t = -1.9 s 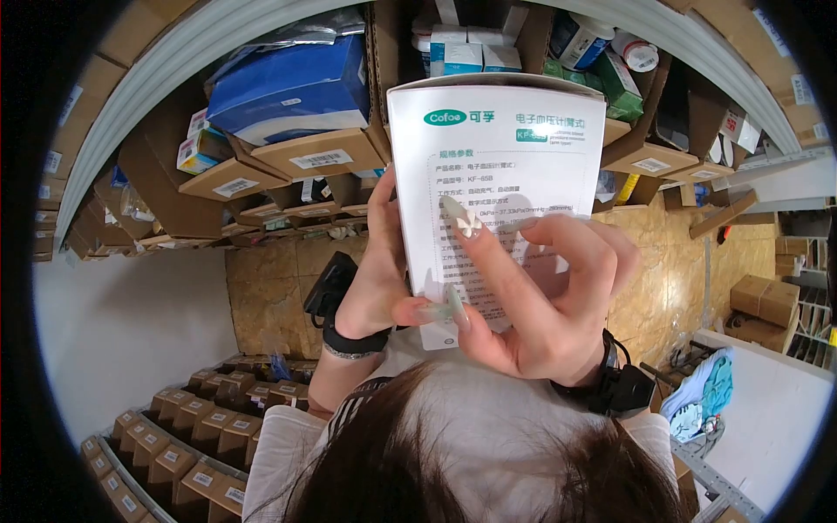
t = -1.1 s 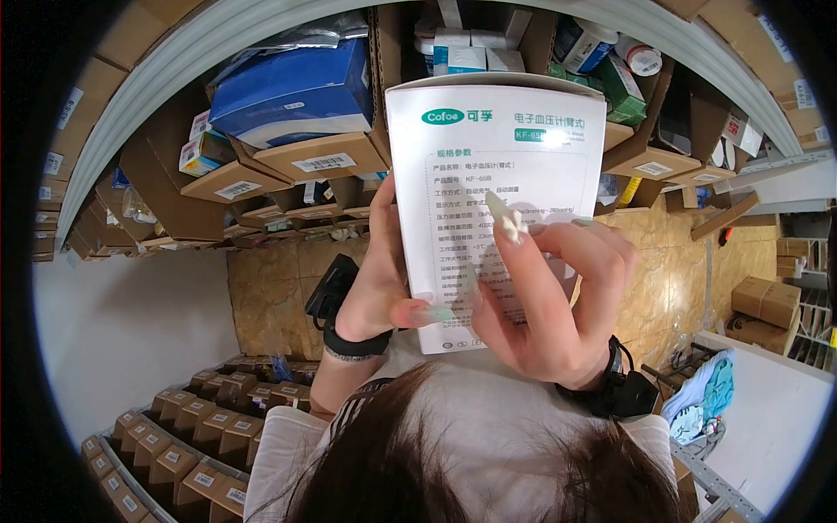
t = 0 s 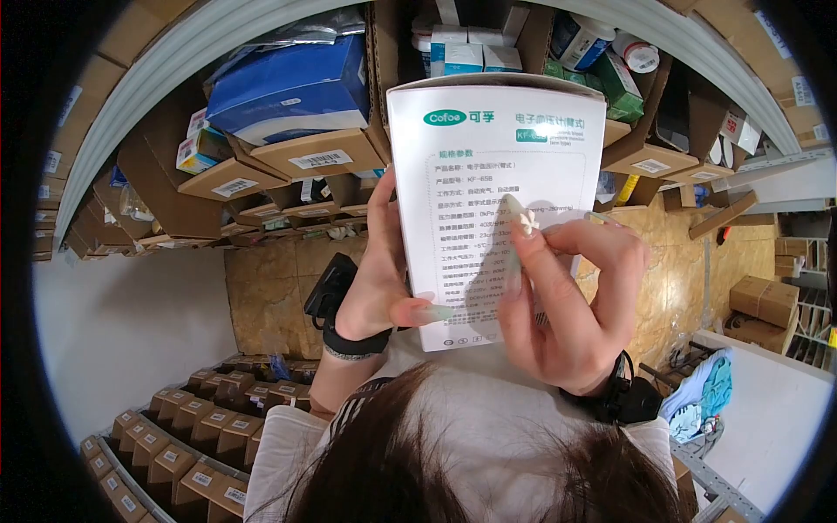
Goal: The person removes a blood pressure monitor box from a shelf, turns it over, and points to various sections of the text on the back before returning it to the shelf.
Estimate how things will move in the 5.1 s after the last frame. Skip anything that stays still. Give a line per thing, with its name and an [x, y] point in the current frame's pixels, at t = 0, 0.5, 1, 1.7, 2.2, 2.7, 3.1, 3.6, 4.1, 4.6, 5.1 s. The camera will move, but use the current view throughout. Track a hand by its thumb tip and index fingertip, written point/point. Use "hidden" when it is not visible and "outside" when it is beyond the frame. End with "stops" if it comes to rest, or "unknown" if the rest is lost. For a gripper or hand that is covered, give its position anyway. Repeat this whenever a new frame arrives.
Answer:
right hand: [517, 283]/[522, 232] [485, 311]/[479, 257] [491, 296]/[474, 242] [511, 286]/[499, 238] [519, 278]/[511, 237] [517, 274]/[527, 243] [524, 274]/[536, 242] [497, 299]/[486, 258] [498, 294]/[486, 251] [502, 294]/[490, 246] [504, 294]/[499, 247]

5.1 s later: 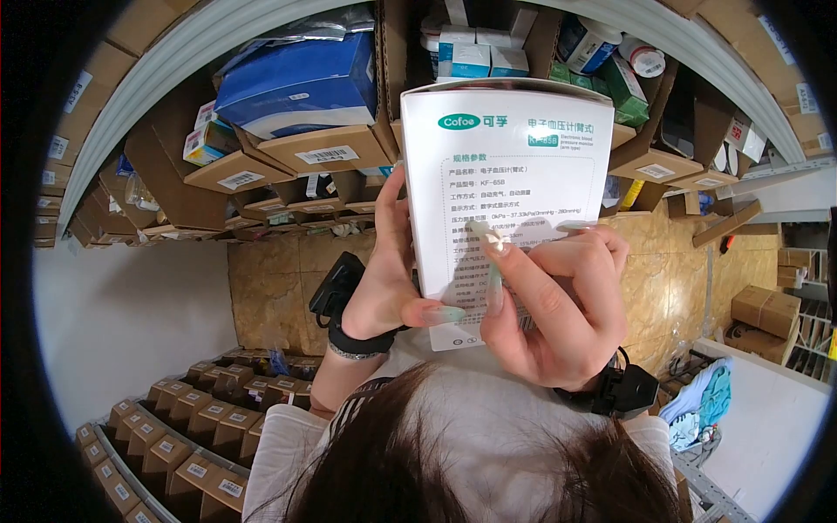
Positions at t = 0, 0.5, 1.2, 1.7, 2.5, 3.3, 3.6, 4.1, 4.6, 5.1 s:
right hand: [504, 291]/[501, 243] [501, 286]/[505, 250] [508, 288]/[514, 249] [517, 287]/[523, 237] [518, 287]/[527, 239] [538, 283]/[541, 233] [543, 283]/[545, 232] [540, 282]/[552, 235] [553, 285]/[558, 235] [559, 284]/[555, 234]

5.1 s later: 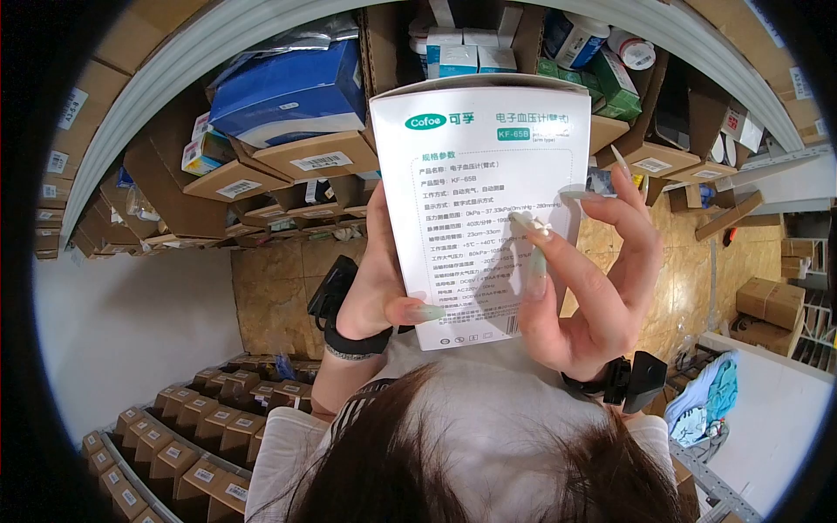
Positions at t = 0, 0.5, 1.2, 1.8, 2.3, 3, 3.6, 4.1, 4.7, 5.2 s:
right hand: [548, 283]/[541, 233] [545, 274]/[546, 233] [566, 267]/[570, 231] [573, 265]/[578, 225] [476, 311]/[462, 262] [477, 302]/[463, 258] [482, 305]/[466, 261] [486, 307]/[473, 268] [493, 305]/[485, 266] [495, 301]/[488, 261]

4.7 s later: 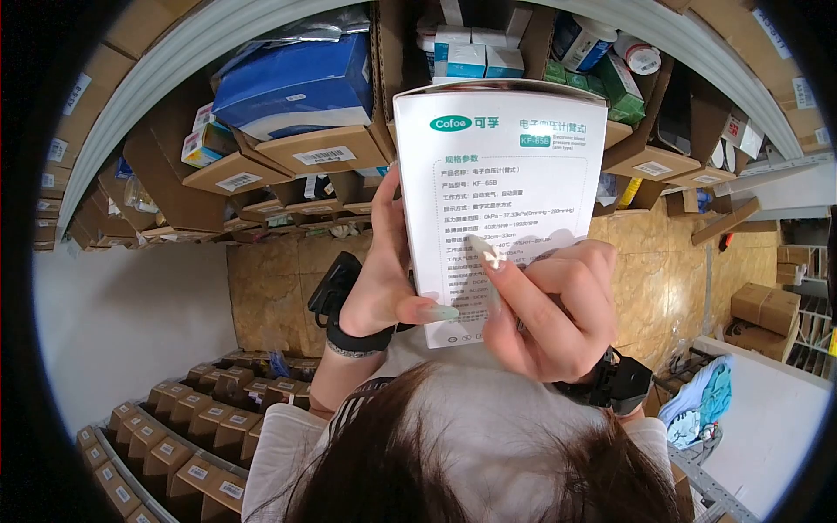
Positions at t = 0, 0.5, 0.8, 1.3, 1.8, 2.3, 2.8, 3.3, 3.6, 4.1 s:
right hand: [500, 303]/[495, 263] [502, 299]/[498, 258] [509, 295]/[508, 257] [528, 287]/[519, 247] [527, 287]/[522, 248] [530, 286]/[533, 245] [540, 291]/[544, 253] [517, 319]/[521, 278] [466, 325]/[473, 269] [485, 306]/[470, 266]

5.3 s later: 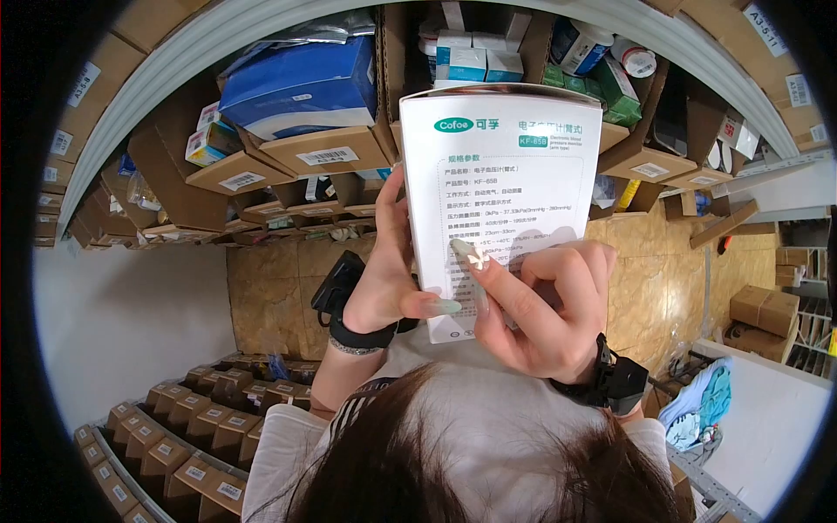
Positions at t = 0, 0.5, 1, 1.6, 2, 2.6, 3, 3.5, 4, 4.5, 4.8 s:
right hand: [492, 299]/[482, 261] [492, 299]/[483, 261] [493, 303]/[491, 264] [509, 301]/[508, 264] [511, 296]/[507, 258] [514, 296]/[515, 259] [518, 293]/[518, 254] [524, 293]/[524, 254] [514, 311]/[520, 268] [484, 308]/[470, 264] [461, 324]/[469, 269]

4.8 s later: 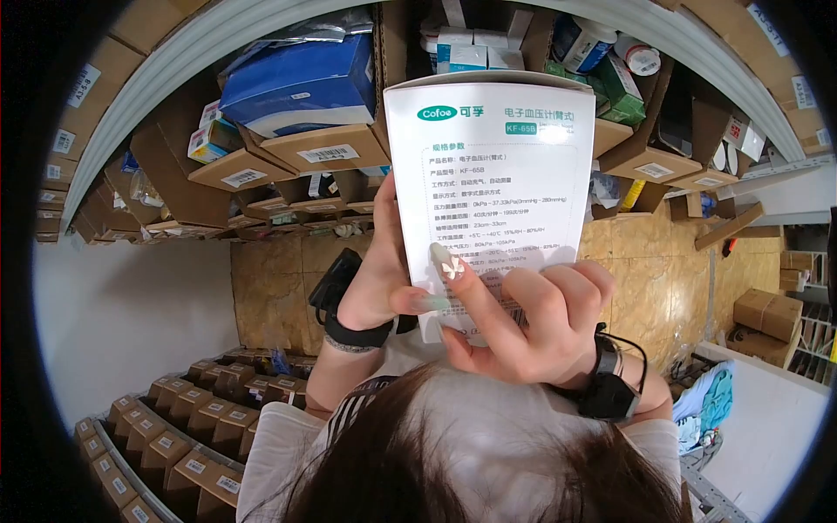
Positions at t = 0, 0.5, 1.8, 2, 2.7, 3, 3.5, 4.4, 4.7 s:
right hand: [456, 325]/[463, 270] [484, 284]/[451, 263] [467, 295]/[551, 212] [468, 294]/[573, 213] [487, 297]/[478, 260] [487, 298]/[487, 258] [485, 293]/[511, 245] [490, 289]/[566, 224] [486, 288]/[583, 218]

